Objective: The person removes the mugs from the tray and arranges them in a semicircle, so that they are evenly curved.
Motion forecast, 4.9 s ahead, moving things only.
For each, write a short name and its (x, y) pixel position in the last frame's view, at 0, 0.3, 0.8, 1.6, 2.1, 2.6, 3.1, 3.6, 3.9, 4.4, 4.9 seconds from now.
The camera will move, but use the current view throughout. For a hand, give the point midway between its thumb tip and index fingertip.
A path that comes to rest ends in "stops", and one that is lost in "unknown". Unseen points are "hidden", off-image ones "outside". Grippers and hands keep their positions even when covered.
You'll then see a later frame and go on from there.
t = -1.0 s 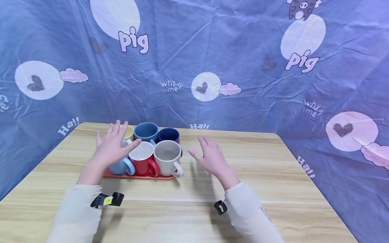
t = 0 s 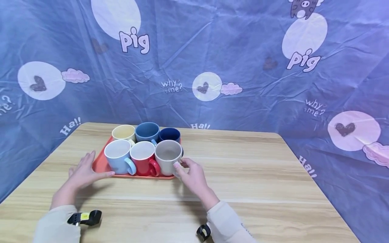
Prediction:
gray mug: (168, 157) (168, 157) (168, 158) (169, 158) (169, 158) (170, 156) (185, 153) (208, 150) (222, 146) (238, 140) (242, 138)
right hand: (179, 164) (177, 168) (178, 167) (178, 167) (179, 167) (182, 165) (199, 163) (220, 158) (234, 154) (251, 146) (255, 142)

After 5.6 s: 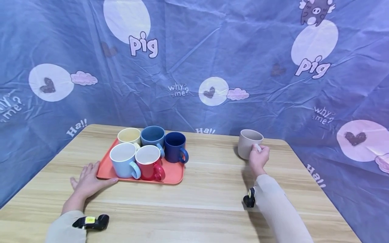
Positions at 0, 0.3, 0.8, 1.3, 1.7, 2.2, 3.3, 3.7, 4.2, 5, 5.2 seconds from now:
right hand: (261, 147) (260, 147) (258, 147) (257, 147) (257, 147) (257, 147) (255, 141) (238, 140) (205, 148) (169, 159) (164, 161)

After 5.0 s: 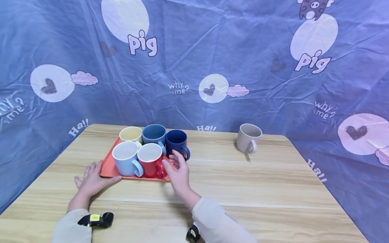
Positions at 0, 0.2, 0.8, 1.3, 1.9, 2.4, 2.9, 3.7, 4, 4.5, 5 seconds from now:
red mug: (150, 160) (150, 160) (150, 160) (150, 160) (151, 160) (151, 160) (152, 158) (169, 143) (183, 140) (205, 136) (218, 140)
right hand: (170, 156) (166, 159) (161, 163) (159, 165) (160, 165) (161, 164) (164, 161) (183, 147) (196, 143) (219, 141) (232, 143)

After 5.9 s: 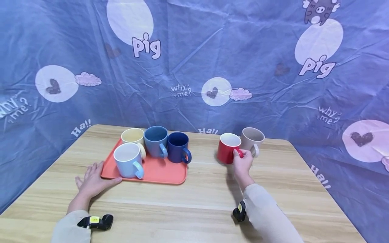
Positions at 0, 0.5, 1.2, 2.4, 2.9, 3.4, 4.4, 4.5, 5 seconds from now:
right hand: (242, 151) (244, 150) (243, 149) (243, 150) (242, 149) (240, 145) (202, 134) (197, 135) (176, 141)

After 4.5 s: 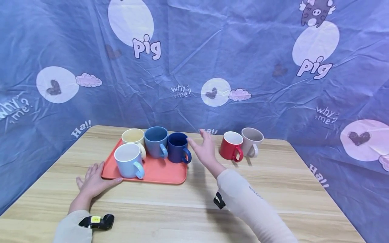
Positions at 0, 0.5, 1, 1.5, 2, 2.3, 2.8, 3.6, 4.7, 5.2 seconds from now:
light blue mug: (128, 160) (128, 160) (128, 160) (128, 160) (129, 160) (128, 161) (129, 160) (135, 161) (157, 159) (181, 154)
right hand: (197, 134) (176, 141) (162, 148) (148, 158) (138, 167) (136, 169) (139, 166) (148, 162) (173, 162) (199, 158)

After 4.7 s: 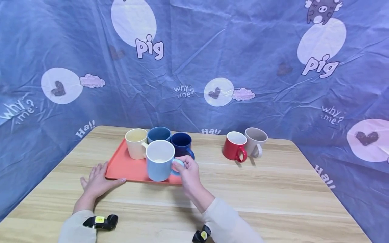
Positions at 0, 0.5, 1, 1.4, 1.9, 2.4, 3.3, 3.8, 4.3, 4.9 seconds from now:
light blue mug: (160, 160) (185, 154) (207, 153) (215, 155) (217, 156) stops
right hand: (177, 163) (202, 158) (225, 157) (232, 159) (234, 159) (235, 159) (236, 158) (236, 157) (236, 156) (228, 149)

